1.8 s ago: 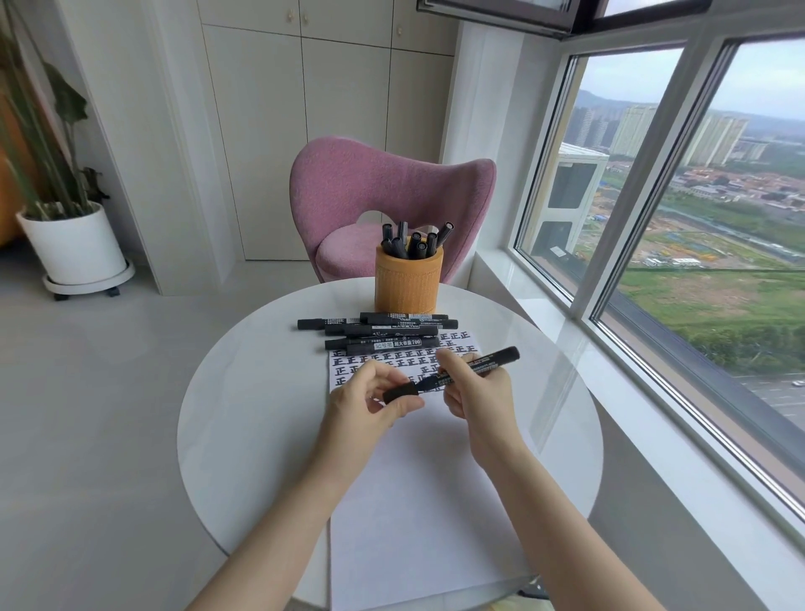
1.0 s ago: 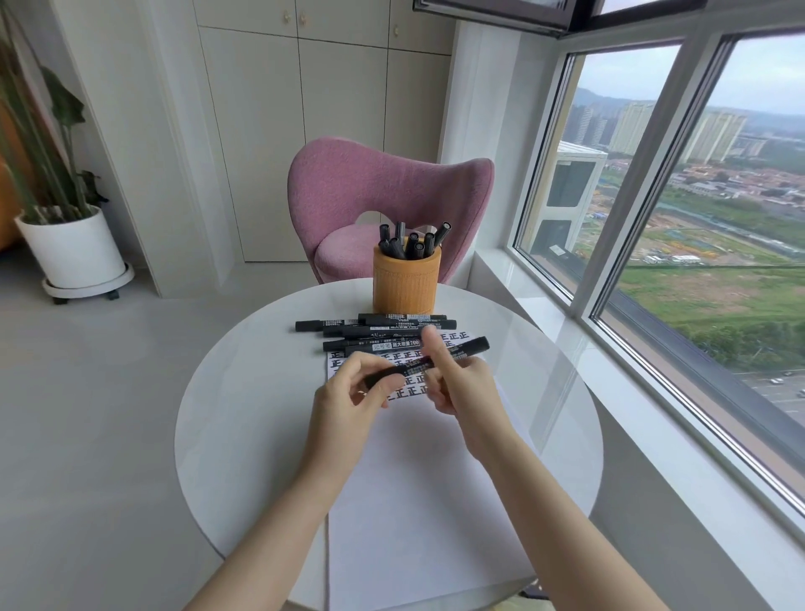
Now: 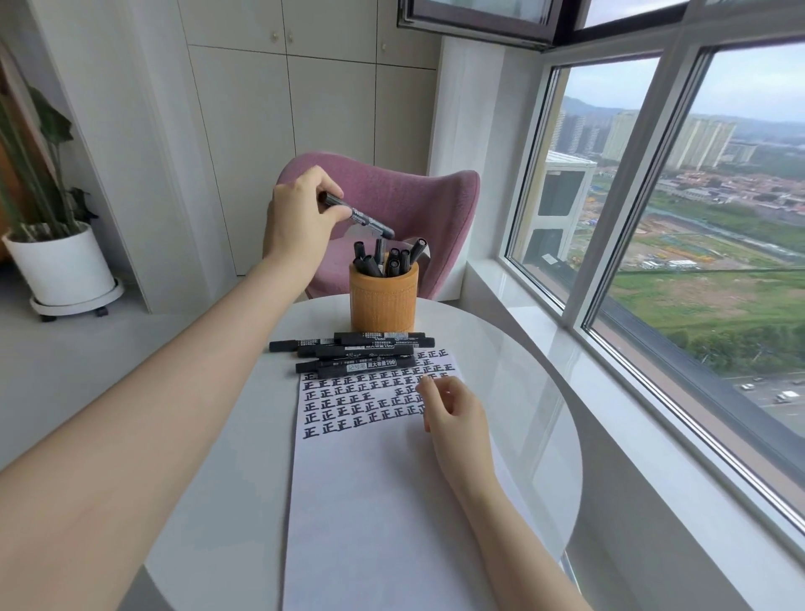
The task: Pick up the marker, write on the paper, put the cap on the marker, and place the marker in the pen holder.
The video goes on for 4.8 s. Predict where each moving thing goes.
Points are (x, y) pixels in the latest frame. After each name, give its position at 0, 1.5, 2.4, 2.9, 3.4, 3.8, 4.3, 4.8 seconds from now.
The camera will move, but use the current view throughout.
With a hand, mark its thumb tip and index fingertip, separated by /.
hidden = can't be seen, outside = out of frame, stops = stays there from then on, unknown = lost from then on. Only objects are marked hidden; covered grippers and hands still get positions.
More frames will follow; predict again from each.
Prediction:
black marker: (357, 215) (385, 248) (385, 248) (385, 248) hidden hidden hidden hidden
black marker: (365, 368) (365, 368) (369, 374) (418, 403) (418, 404) (418, 403) (505, 368) (502, 379)
black marker cap: hidden hidden (331, 381) (373, 426) (380, 429) (366, 435) (368, 422) (384, 446)
left hand: (347, 210)/(339, 197) (352, 317)/(361, 308) (337, 357)/(340, 348) (396, 421)/(399, 403) (398, 417)/(391, 434) (401, 414)/(396, 433) (388, 418)/(392, 409) (412, 451)/(406, 438)
right hand: (424, 377)/(422, 403) (420, 386)/(418, 407) (421, 386)/(420, 407) (418, 369)/(427, 402) (413, 378)/(421, 407) (410, 374)/(419, 403) (488, 349)/(475, 360) (470, 371)/(484, 391)

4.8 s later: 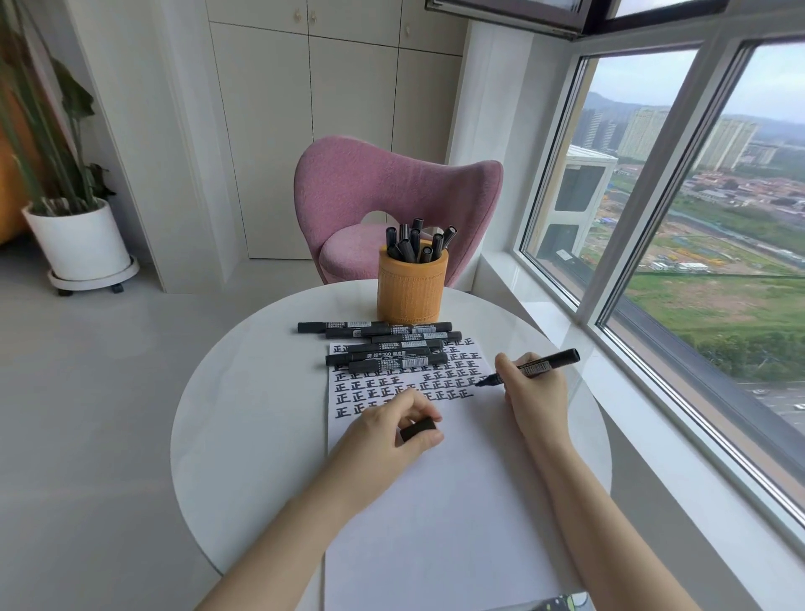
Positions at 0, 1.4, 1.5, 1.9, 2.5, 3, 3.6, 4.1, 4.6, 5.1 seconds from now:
black marker: (530, 369) (527, 370) (528, 372) (531, 372) (526, 370) (529, 373) (533, 371) (536, 358) (489, 375) (446, 374)
black marker cap: (418, 428) (417, 426) (417, 426) (417, 425) (415, 425) (416, 426) (414, 425) (406, 405) (402, 398) (401, 395)
left hand: (445, 435)/(440, 421) (442, 432)/(437, 422) (442, 432)/(437, 421) (441, 432)/(436, 421) (440, 432)/(437, 420) (442, 431)/(437, 417) (445, 430)/(439, 416) (428, 410)/(421, 388) (422, 402)/(410, 390) (411, 396)/(404, 395)
right hand: (499, 359)/(514, 380) (500, 368)/(513, 381) (500, 369)/(512, 380) (503, 368)/(513, 380) (498, 365)/(509, 380) (501, 371)/(517, 383) (506, 371)/(516, 379) (496, 335)/(517, 358) (457, 361)/(493, 385) (420, 370)/(449, 389)

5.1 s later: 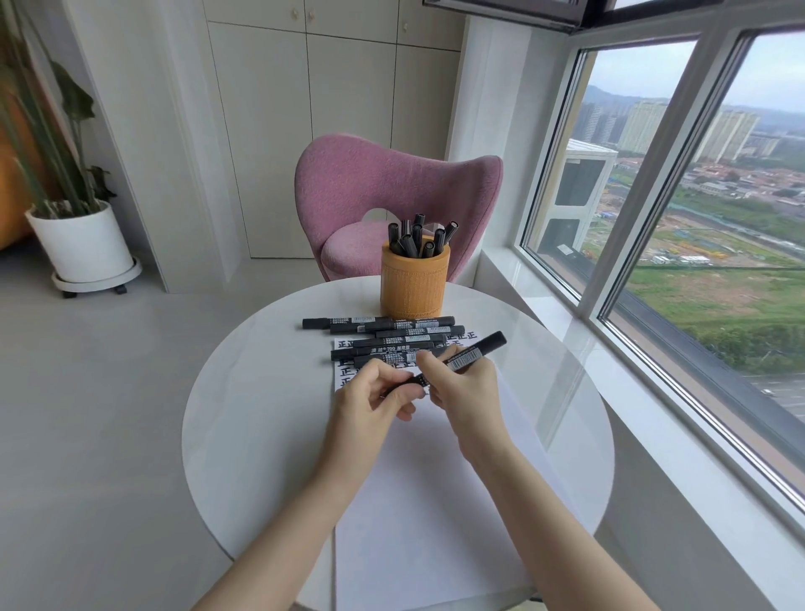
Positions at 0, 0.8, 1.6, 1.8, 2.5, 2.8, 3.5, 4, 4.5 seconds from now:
black marker: (450, 365) (381, 263) (417, 202) (417, 215) (427, 237) hidden hidden hidden hidden
black marker: (395, 359) (395, 359) (395, 359) (395, 359) (395, 359) (395, 359) (405, 362) (439, 377) (441, 383)
black marker cap: (406, 387) (335, 273) (401, 176) (413, 184) hidden hidden hidden hidden hidden
black marker cap: hidden hidden hidden hidden hidden hidden hidden (400, 384) (398, 406)
left hand: (416, 388)/(409, 387) (351, 271)/(357, 260) (414, 184)/(404, 170) (419, 187)/(424, 173) (432, 220)/(428, 201) (399, 281)/(409, 272) (385, 367)/(388, 355) (413, 384)/(422, 376) (428, 391)/(417, 404)
right hand: (425, 362)/(454, 380) (458, 344)/(441, 371) (448, 361)/(440, 385) (447, 361)/(438, 385) (440, 365)/(443, 385) (435, 369)/(438, 382) (434, 379)/(438, 378) (442, 350)/(466, 395) (433, 357)/(443, 385)

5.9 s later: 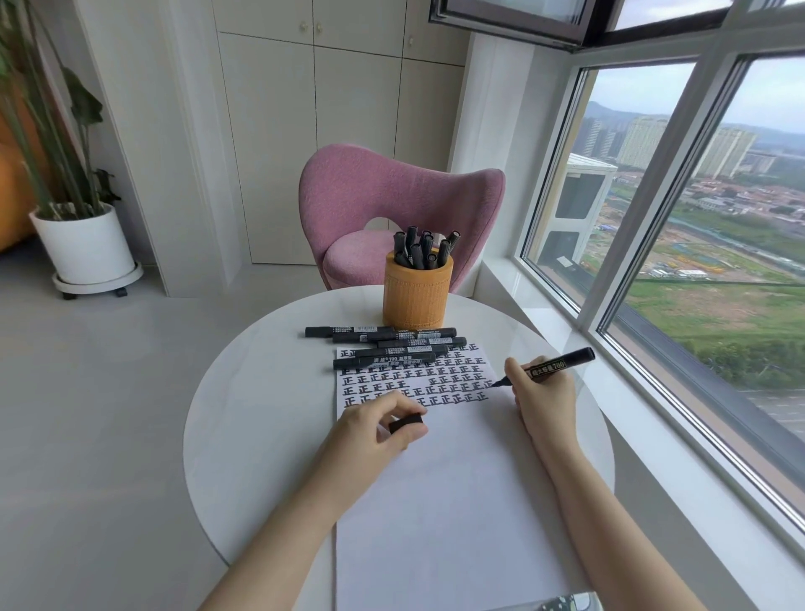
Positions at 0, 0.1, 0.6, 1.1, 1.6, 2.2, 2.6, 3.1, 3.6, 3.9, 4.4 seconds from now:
black marker: (545, 368) (544, 368) (535, 369) (542, 369) (540, 370) (543, 370) (538, 371) (537, 371) (548, 370) (551, 360) (453, 379)
black marker cap: (405, 422) (406, 424) (406, 424) (406, 423) (404, 423) (404, 424) (404, 424) (404, 423) (404, 422) (400, 410) (394, 402)
left hand: (425, 427)/(426, 418) (425, 429)/(428, 418) (424, 430)/(427, 418) (424, 431)/(427, 419) (425, 430)/(426, 418) (423, 430)/(425, 419) (423, 430)/(425, 419) (424, 430)/(425, 418) (423, 429)/(426, 418) (419, 414)/(423, 401) (413, 409)/(400, 395)
right hand: (509, 365)/(519, 384) (510, 369)/(522, 387) (504, 370)/(515, 383) (510, 369)/(521, 382) (509, 374)/(517, 380) (511, 372)/(520, 384) (508, 376)/(518, 383) (505, 376)/(517, 384) (516, 375)/(528, 383) (503, 344)/(516, 359) (440, 355)/(470, 383)

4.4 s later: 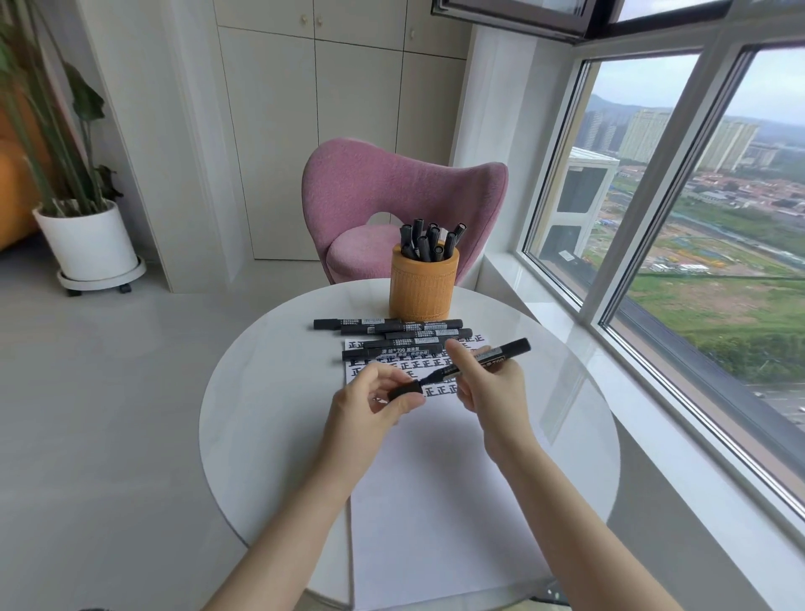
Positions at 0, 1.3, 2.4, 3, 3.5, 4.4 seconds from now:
black marker: (463, 368) (421, 335) (455, 223) (432, 213) (422, 230) hidden
black marker cap: (404, 391) (393, 366) hidden hidden hidden hidden
left hand: (423, 398)/(410, 384) (397, 371)/(390, 368) (384, 370)/(393, 368) (385, 370)/(394, 368) (388, 369)/(394, 369) (367, 374)/(379, 361)
right hand: (449, 344)/(479, 371) (404, 336)/(418, 357) (456, 218)/(461, 216) (428, 191)/(436, 205) (424, 211)/(432, 202) (390, 354)/(393, 339)

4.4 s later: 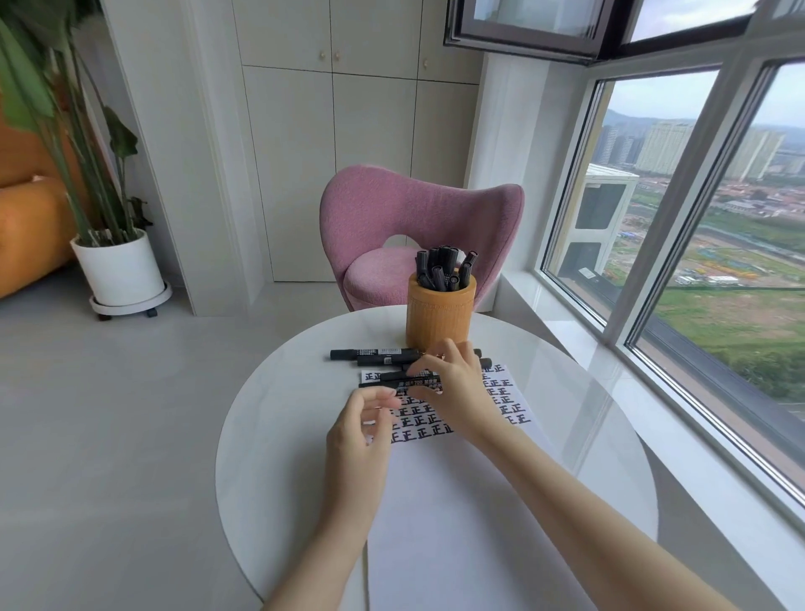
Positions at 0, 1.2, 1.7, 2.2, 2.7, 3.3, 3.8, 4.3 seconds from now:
black marker: (410, 382) (416, 416) (419, 411) (423, 423) (417, 428) stops
black marker cap: hidden (376, 423) (327, 433) (340, 459) stops
left hand: (384, 410)/(396, 397) (393, 419)/(382, 422) (350, 430)/(356, 426) (361, 462)/(361, 456) (365, 467)/(367, 466) (364, 466)/(367, 453) (366, 459)/(365, 453) (361, 462)/(365, 459)
right hand: (408, 386)/(410, 370) (412, 388)/(407, 410) (415, 390)/(412, 396) (399, 417)/(420, 450) (389, 421)/(415, 448) (394, 420)/(415, 451) (397, 425)/(417, 447) (390, 424)/(416, 447)

